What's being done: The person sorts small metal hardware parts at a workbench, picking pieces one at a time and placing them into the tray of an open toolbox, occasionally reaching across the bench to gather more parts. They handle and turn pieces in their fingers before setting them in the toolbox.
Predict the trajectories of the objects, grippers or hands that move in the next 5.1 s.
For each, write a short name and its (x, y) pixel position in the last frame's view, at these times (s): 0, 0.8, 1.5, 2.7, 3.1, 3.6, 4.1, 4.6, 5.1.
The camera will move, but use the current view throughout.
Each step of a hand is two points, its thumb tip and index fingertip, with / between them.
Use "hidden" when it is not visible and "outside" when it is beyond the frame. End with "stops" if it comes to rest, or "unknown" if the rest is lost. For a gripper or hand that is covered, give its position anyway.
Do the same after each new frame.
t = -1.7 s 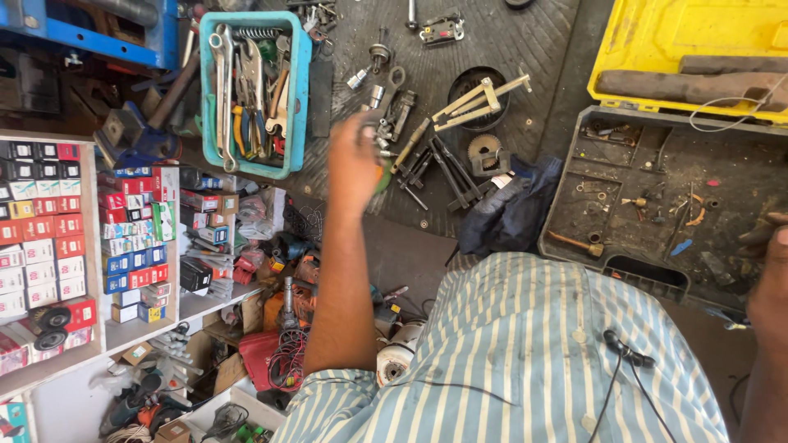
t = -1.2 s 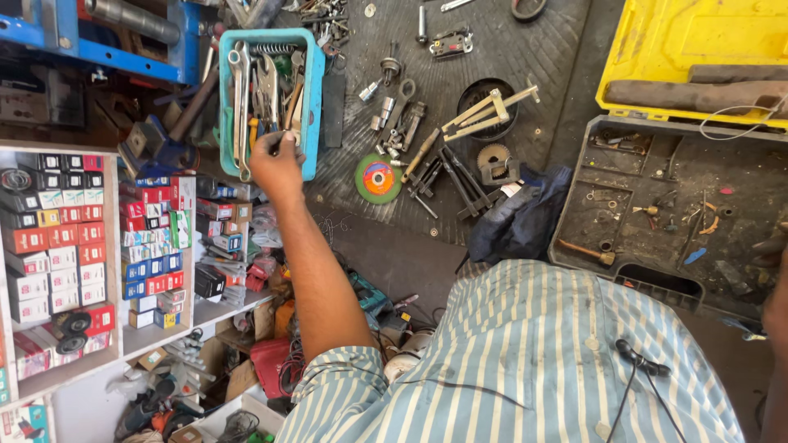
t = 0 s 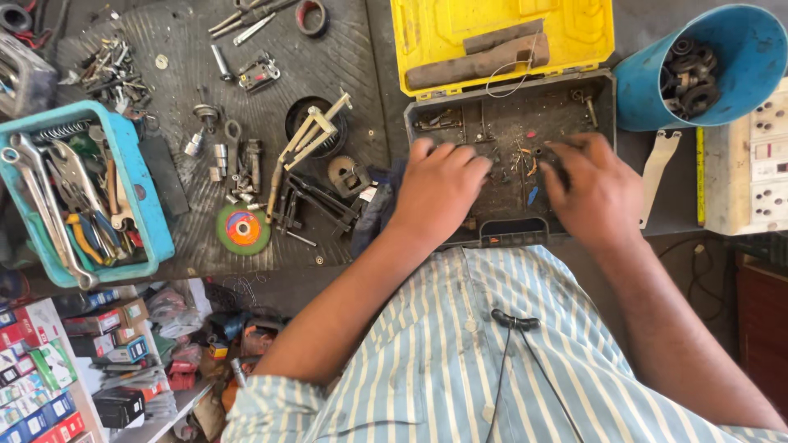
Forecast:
thin silver screw: (518, 162) (515, 155) (521, 164) (506, 206) (480, 219) (413, 224) (408, 240) (402, 249) (433, 239)
left hand: (480, 180)/(482, 169) (487, 187)/(481, 174) (518, 188)/(512, 160) (488, 206)/(496, 194) (458, 207)/(467, 200) (392, 213)/(402, 209) (388, 209)/(393, 212) (396, 239)/(407, 236) (417, 237)/(427, 235)
right hand: (550, 164)/(557, 148) (524, 154)/(529, 143) (534, 134)/(532, 138) (515, 216)/(521, 214) (501, 223)/(493, 241) (430, 239)/(424, 248) (420, 259)/(431, 260) (406, 260)/(419, 262) (453, 250)/(449, 254)

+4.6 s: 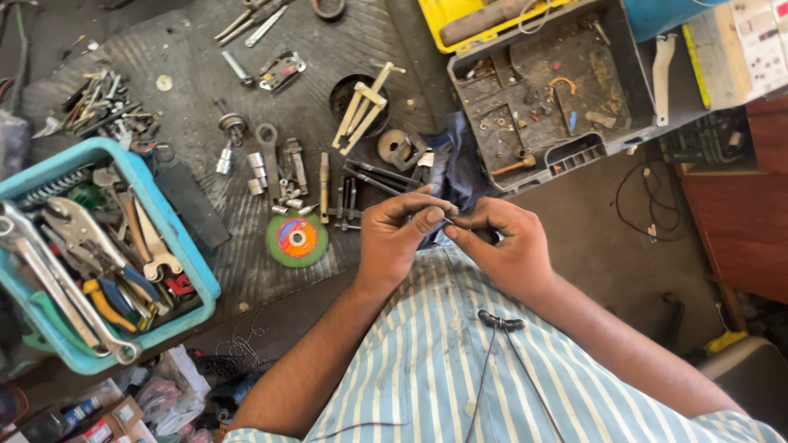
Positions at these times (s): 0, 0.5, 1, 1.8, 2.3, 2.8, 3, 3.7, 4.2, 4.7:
thin silver screw: (447, 220) (471, 203) hidden hidden hidden hidden hidden hidden hidden hidden
left hand: (439, 212)/(446, 208) (458, 205)/(465, 201) (201, 132)/(188, 119) (325, 131)/(334, 125) (410, 168)/(425, 178) (478, 174)/(477, 155) (484, 154)/(484, 141) (457, 114)/(469, 119) (460, 184)/(457, 189) (426, 139)/(438, 137)
right hand: (452, 232)/(465, 229) (487, 211)/(481, 219) (486, 182)/(483, 190) (539, 185)/(523, 158) (556, 137)/(562, 116) (515, 152)/(512, 136) (514, 151)/(513, 138) (503, 131)/(494, 110) (500, 152)/(493, 138) (498, 175)/(481, 178)

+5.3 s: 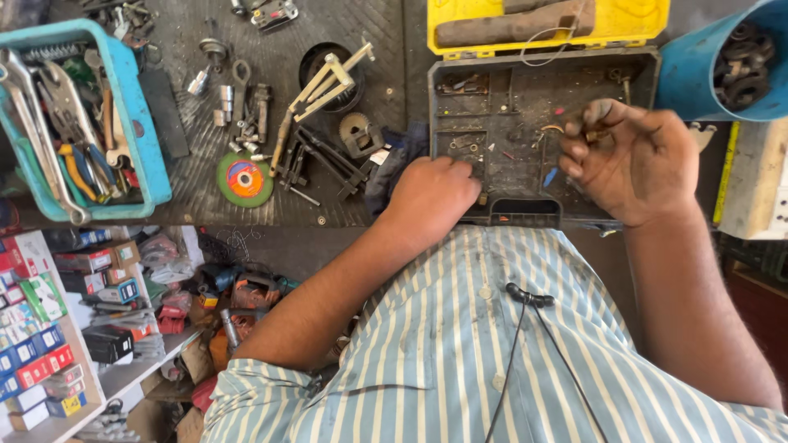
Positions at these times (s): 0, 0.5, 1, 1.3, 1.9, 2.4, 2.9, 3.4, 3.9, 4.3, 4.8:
rusty bolt with brass-coloured head: (489, 185) (507, 172) (530, 179) (534, 182) (521, 181) (391, 119) (268, 68) (142, 15) stops
handful of small nuts and washers: (591, 135) (545, 173) (511, 163) (513, 165) (502, 151) (414, 105) hidden hidden hidden hidden hidden
left hand: (463, 197)/(460, 196) (499, 190)/(488, 175) (482, 144)/(539, 133) (457, 157)/(530, 128) (478, 160)/(473, 105) (366, 87)/(387, 72) outside (257, 11)/outside (525, 140)/(538, 133) (560, 104)/(579, 84) (555, 105)/(570, 92)
right hand: (638, 105)/(594, 128) (601, 126)/(523, 133) (553, 136)/(529, 140) (551, 143)/(531, 145) (556, 121)/(489, 107) (441, 188)/(457, 96) (624, 219)/(652, 190) (623, 229)/(642, 219) (604, 187)/(600, 189) (576, 187)/(581, 185) (567, 166)/(594, 142)

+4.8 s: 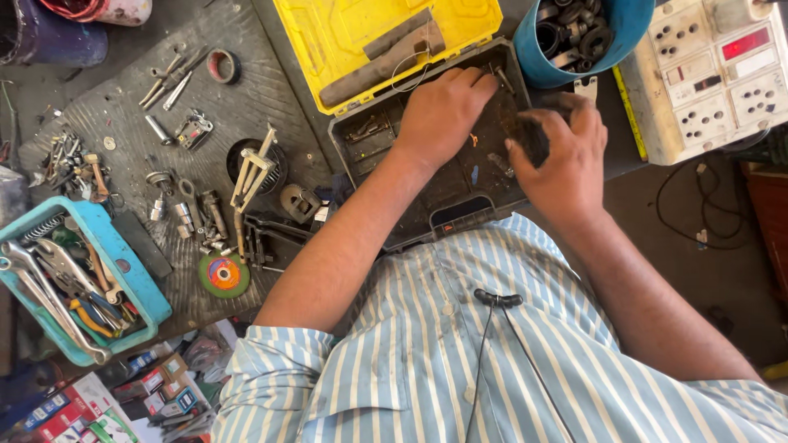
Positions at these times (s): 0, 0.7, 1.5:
slim steel bolt: (504, 79) (488, 116) (390, 164)
left hand: (478, 100)/(487, 84) (474, 130)/(470, 113) (408, 151)/(424, 147)
right hand: (512, 148)/(526, 119) (517, 148)/(526, 128) (508, 160)/(502, 127)

